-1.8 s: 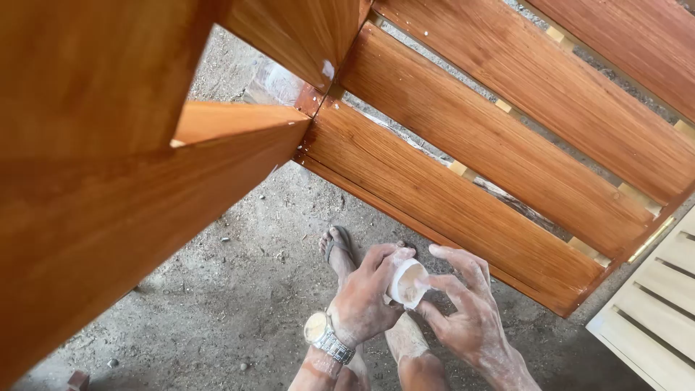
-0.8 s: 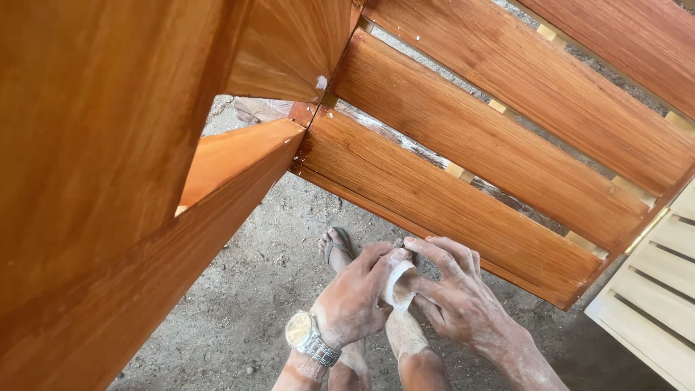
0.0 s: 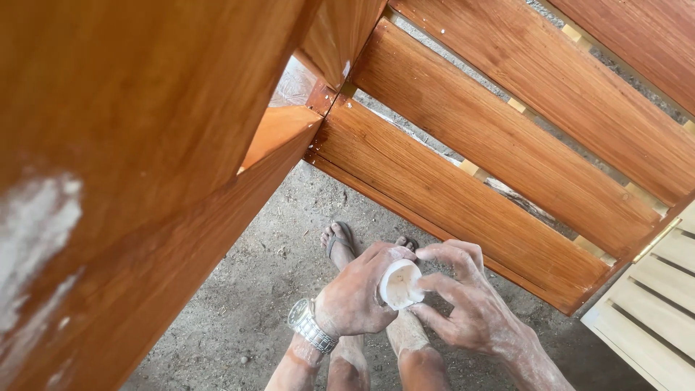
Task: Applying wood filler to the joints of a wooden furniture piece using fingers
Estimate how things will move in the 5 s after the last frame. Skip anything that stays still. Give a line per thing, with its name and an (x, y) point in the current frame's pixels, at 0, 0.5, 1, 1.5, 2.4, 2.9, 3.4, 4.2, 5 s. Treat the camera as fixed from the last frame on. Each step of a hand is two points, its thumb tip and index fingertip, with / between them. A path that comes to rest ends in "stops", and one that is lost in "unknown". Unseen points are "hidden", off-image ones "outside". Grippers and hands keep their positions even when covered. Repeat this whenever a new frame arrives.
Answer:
small white cup of wood filler: (402, 285) (404, 287) (401, 288) (363, 276) (362, 285) (367, 287) (377, 283) (413, 319) (406, 323)
left hand: (396, 308)/(412, 257) (396, 312)/(411, 258) (395, 308)/(410, 263) (361, 299)/(367, 251) (361, 304)/(366, 258) (361, 308)/(370, 262) (383, 305)/(377, 258) (417, 341)/(401, 292) (414, 339)/(391, 299)
right hand: (415, 306)/(418, 292) (415, 305)/(425, 298) (417, 309)/(410, 305) (392, 216)/(391, 183) (401, 141)/(396, 125) (449, 124)/(419, 112) (443, 122)/(409, 104) (400, 140)/(379, 131) (401, 131)/(382, 125)

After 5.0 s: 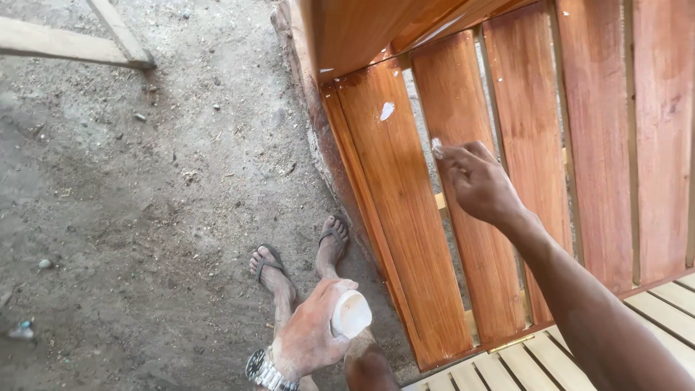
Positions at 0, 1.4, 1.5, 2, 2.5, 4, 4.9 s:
small white cup of wood filler: (351, 315) (348, 312) (352, 311) (358, 310) (358, 312) (395, 297) (387, 289)
left hand: (347, 332)/(352, 287) (340, 330)/(349, 281) (344, 329)/(354, 280) (352, 328)/(360, 280) (356, 329)/(360, 281) (385, 308)/(398, 271) (381, 306)/(387, 264)
right hand: (458, 167)/(442, 150) (425, 201)/(413, 178) (426, 208)/(407, 182) (420, 208)/(402, 195) (406, 186)/(390, 162) (401, 310)/(401, 309) (423, 254)/(433, 223)

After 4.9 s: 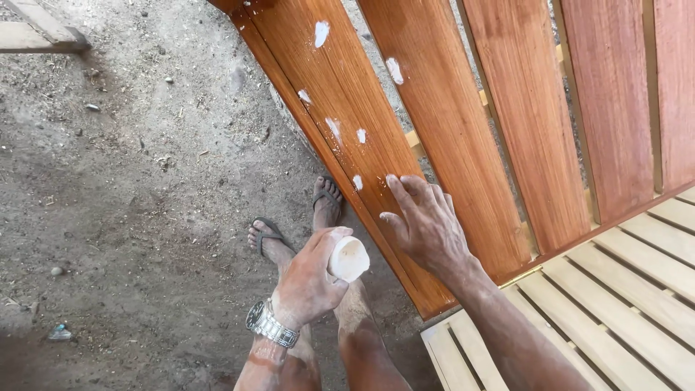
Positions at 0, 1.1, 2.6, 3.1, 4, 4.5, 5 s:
small white cup of wood filler: (349, 260) (332, 294) (334, 310) (347, 318) (388, 286) (418, 184) (436, 139)
left hand: (345, 279)/(345, 233) (328, 313)/(333, 270) (328, 331)/(338, 286) (339, 337)/(351, 294) (396, 304)/(392, 263) (445, 194)/(410, 163) (457, 132)/(424, 116)
right hand: (386, 214)/(393, 178) (407, 243)/(392, 221) (478, 279)/(458, 256) (419, 263)/(418, 237) (512, 262)/(515, 241) (515, 230)/(520, 211) (465, 87)/(464, 60)

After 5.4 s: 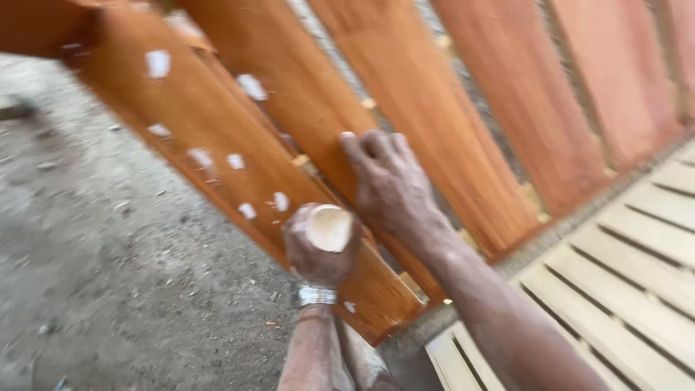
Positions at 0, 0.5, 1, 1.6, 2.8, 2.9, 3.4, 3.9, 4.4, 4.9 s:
small white cup of wood filler: (329, 228) (332, 231) (336, 228) (340, 230) (331, 228) (331, 227) (334, 227) (353, 196) (353, 185) (322, 149)
left hand: (354, 208)/(305, 204) (364, 227)/(316, 207) (367, 225)/(320, 205) (370, 228)/(323, 206) (355, 224)/(315, 204) (353, 222)/(315, 203) (357, 224)/(317, 204) (365, 194)/(339, 172) (349, 190)/(343, 153) (339, 150)/(301, 122)
right hand: (360, 164)/(344, 142) (457, 222)/(475, 192) (462, 225)/(473, 198) (460, 159)/(465, 137) (412, 109)/(408, 103) (404, 106)/(400, 98) (407, 115)/(401, 110) (369, 203)/(361, 185) (358, 189)/(358, 188) (334, 119)/(343, 92)

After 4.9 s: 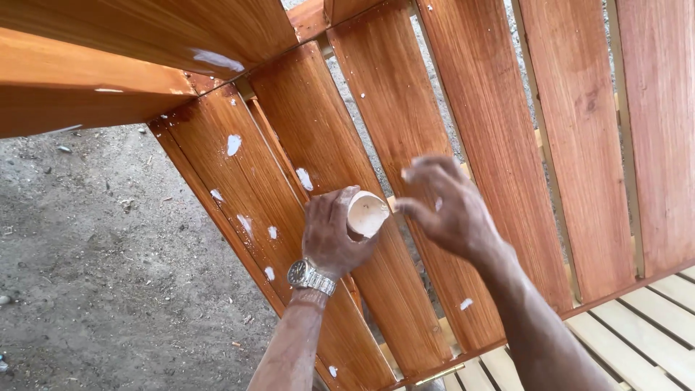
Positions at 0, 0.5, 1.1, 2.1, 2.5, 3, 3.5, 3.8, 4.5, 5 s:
left hand: (382, 219)/(356, 187) (384, 215)/(356, 184) (375, 210)/(348, 182) (367, 208)/(343, 178) (366, 211)/(347, 180) (367, 211)/(346, 179) (372, 213)/(349, 181) (373, 214)/(350, 183) (373, 211)/(349, 180) (379, 213)/(353, 179)
right hand: (394, 204)/(406, 178) (417, 162)/(402, 142) (408, 164)/(389, 143) (334, 81)/(296, 53) (307, 93)/(277, 70) (328, 101)/(299, 80) (371, 53)/(349, 25) (373, 58)/(350, 23) (366, 79)/(333, 38) (419, 43)/(397, 4)

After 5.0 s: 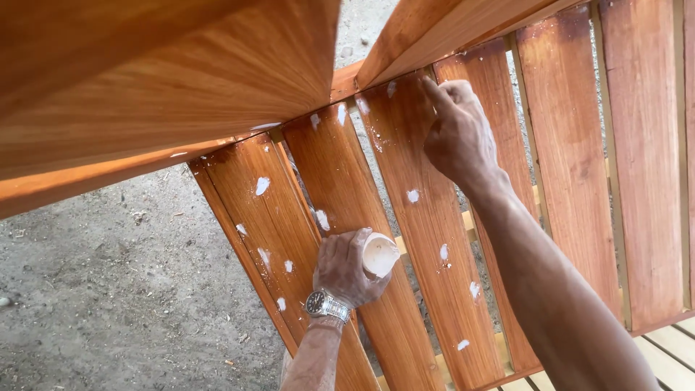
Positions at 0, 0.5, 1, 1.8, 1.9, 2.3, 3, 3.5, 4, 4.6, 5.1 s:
small white cup of wood filler: (379, 256) (382, 258) (351, 264) (342, 273) (342, 271) (345, 271) (346, 270) (344, 269) (350, 271) stops
left hand: (391, 258)/(369, 226) (396, 259)/(373, 228) (369, 262)/(342, 236) (362, 275)/(328, 247) (362, 272)/(328, 246) (362, 274)/(330, 246) (361, 272)/(332, 245) (361, 272)/(330, 244) (367, 273)/(336, 245) stops
right hand: (438, 113)/(422, 80) (428, 109)/(413, 84) (448, 124)/(435, 97) (426, 112)/(394, 91) (433, 118)/(396, 94) (488, 108)/(455, 85) (466, 111)/(430, 83) (471, 101)/(443, 68) (460, 97)/(452, 79) (598, 100)/(587, 49) (605, 96)/(574, 52)

